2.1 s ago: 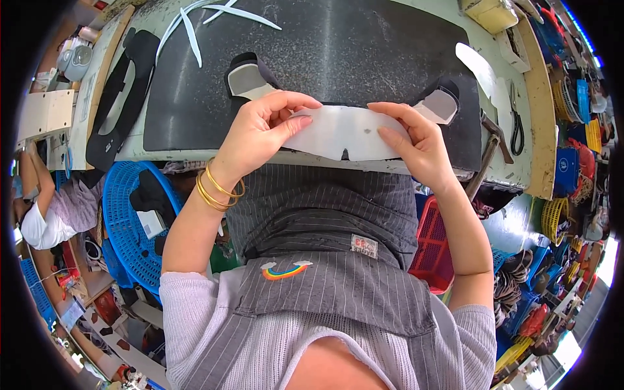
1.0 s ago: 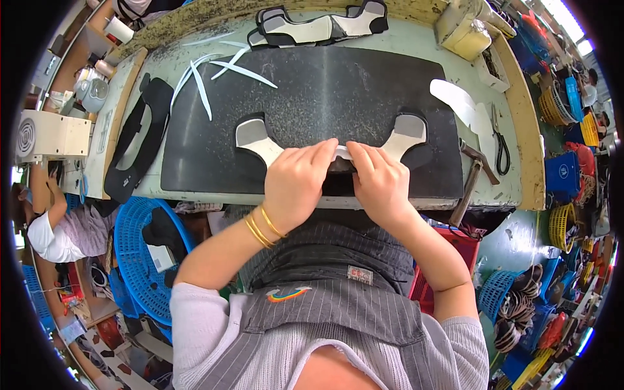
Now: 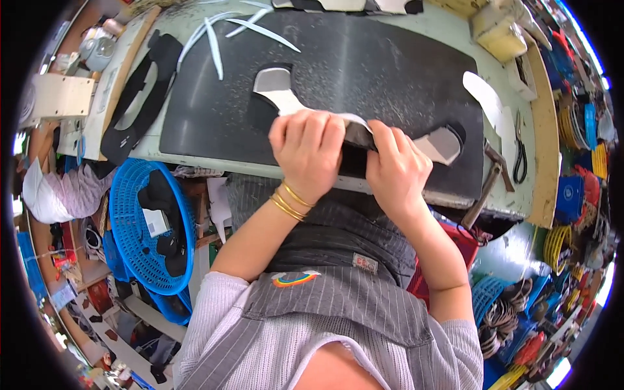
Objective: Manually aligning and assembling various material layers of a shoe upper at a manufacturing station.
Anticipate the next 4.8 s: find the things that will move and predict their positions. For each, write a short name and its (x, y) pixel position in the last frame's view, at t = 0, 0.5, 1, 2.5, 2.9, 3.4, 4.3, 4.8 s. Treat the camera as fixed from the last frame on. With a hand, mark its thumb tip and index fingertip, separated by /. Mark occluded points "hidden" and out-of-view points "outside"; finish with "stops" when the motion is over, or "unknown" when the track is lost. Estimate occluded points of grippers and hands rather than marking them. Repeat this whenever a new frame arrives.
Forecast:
black and beige shoe upper with lining: (355, 136) (349, 146) (351, 156) (364, 174) (354, 175) (345, 174) (343, 176) (355, 178)
white notched heel stiffener: (351, 119) (349, 129) (354, 145) (367, 176) (353, 177) (348, 176) (340, 179) (356, 181)
light blue foam strip: (265, 31) (265, 31) (265, 31) (414, 68) (349, 185) (314, 163) (335, 146) (345, 144)
left hand: (334, 129)/(337, 117) (324, 133)/(336, 115) (325, 149)/(347, 135) (353, 214)/(356, 175) (310, 198)/(312, 174) (290, 187)/(289, 163) (306, 207)/(305, 156) (335, 217)/(334, 173)
right hand: (377, 145)/(373, 128) (370, 147)/(367, 127) (372, 164)/(370, 141) (440, 91)/(428, 57) (318, 164)/(315, 145) (299, 159)/(304, 153) (350, 172)/(351, 158) (372, 169)/(373, 157)

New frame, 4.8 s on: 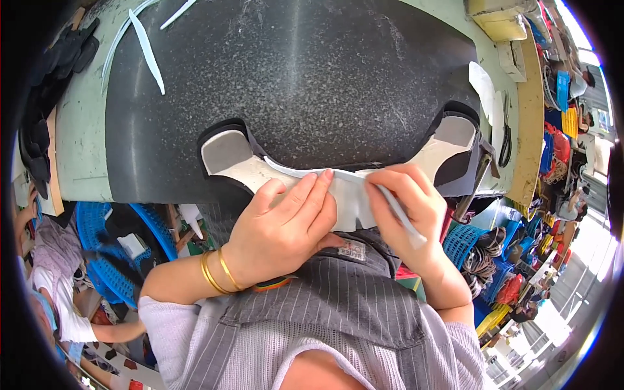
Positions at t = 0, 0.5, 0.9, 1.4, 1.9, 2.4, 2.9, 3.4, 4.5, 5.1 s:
black and beige shoe upper with lining: (353, 197) (343, 200) (356, 194) (355, 195) (347, 196) (391, 169) (339, 184) (357, 178) (329, 187) (333, 188)
white notched heel stiffener: (355, 203) (343, 205) (356, 201) (358, 199) (356, 200) (416, 185) (348, 204) (353, 203) hidden hidden
light blue foam strip: (349, 176) (339, 175) (343, 172) (343, 175) (341, 174) (365, 118) hidden hidden hidden hidden
left hand: (335, 240)/(328, 195) (380, 236)/(372, 179) (397, 235)/(384, 166) (388, 228)/(383, 165) (381, 216)/(384, 170) (348, 226)/(378, 209) (326, 217)/(350, 193) (320, 175)/(317, 172) (294, 187)/(308, 169) (301, 219)/(317, 178)
right hand: (372, 187)/(375, 176) (387, 173)/(394, 162) (404, 158)/(409, 150) (412, 147)/(416, 137) (414, 133)/(425, 126) (401, 219)/(362, 230) (358, 165)/(350, 144) (415, 173)/(410, 155) (359, 199)/(348, 179) (370, 207)/(357, 176)

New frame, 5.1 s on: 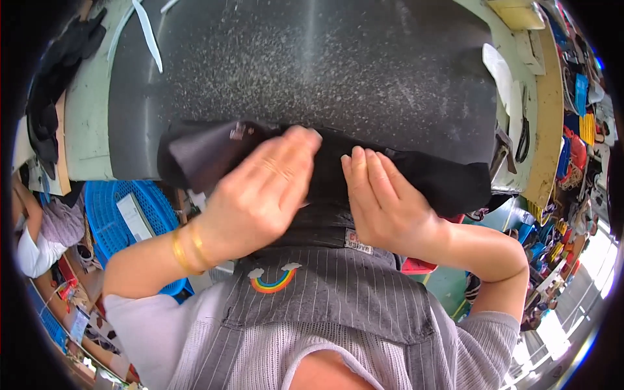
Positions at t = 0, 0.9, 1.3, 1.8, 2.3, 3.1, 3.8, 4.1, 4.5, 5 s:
black and beige shoe upper with lining: (329, 171) (320, 160) (321, 162) (324, 166) (326, 165) (321, 166) (357, 156) (358, 159) (352, 162) (353, 161)
left hand: (295, 202)/(311, 158) (393, 156)/(391, 140) (394, 171)/(405, 147) (391, 180)/(407, 147) (393, 182)/(408, 150) (388, 181)/(411, 133) (257, 208)/(264, 196) (266, 143)/(219, 109) (268, 145)/(252, 135) (259, 134)/(247, 128)
right hand: (370, 193)/(355, 159) (393, 194)/(406, 148) (394, 192)/(409, 144) (426, 130)/(429, 117) (416, 121)/(421, 114) (435, 121)/(445, 107) (299, 217)/(301, 154) (313, 145)/(316, 133) (322, 140)/(324, 132) (315, 145)/(317, 137)

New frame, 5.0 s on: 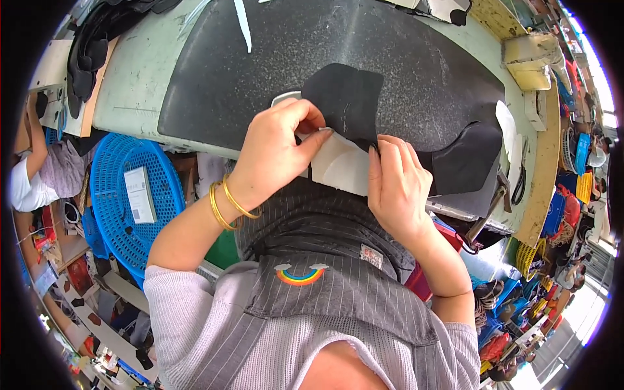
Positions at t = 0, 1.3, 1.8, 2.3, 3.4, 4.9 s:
left hand: (324, 132)/(317, 125) (292, 116)/(290, 110) (306, 106)/(289, 111) (340, 72)/(294, 110) (297, 121)/(296, 117) (302, 100)/(295, 74)
right hand: (370, 153)/(375, 146) (324, 177)/(322, 132) (314, 180)/(323, 129) (310, 173)/(321, 128) (313, 170)/(312, 147) (330, 193)/(314, 128)

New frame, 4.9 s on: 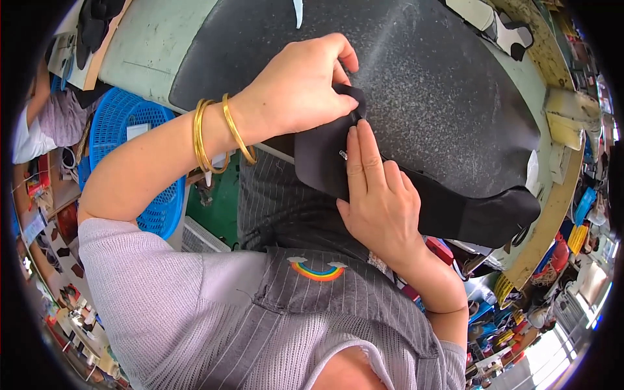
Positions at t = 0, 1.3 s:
left hand: (350, 98)/(347, 67) (348, 123)/(360, 115)
right hand: (353, 202)/(356, 134) (340, 183)/(351, 148)

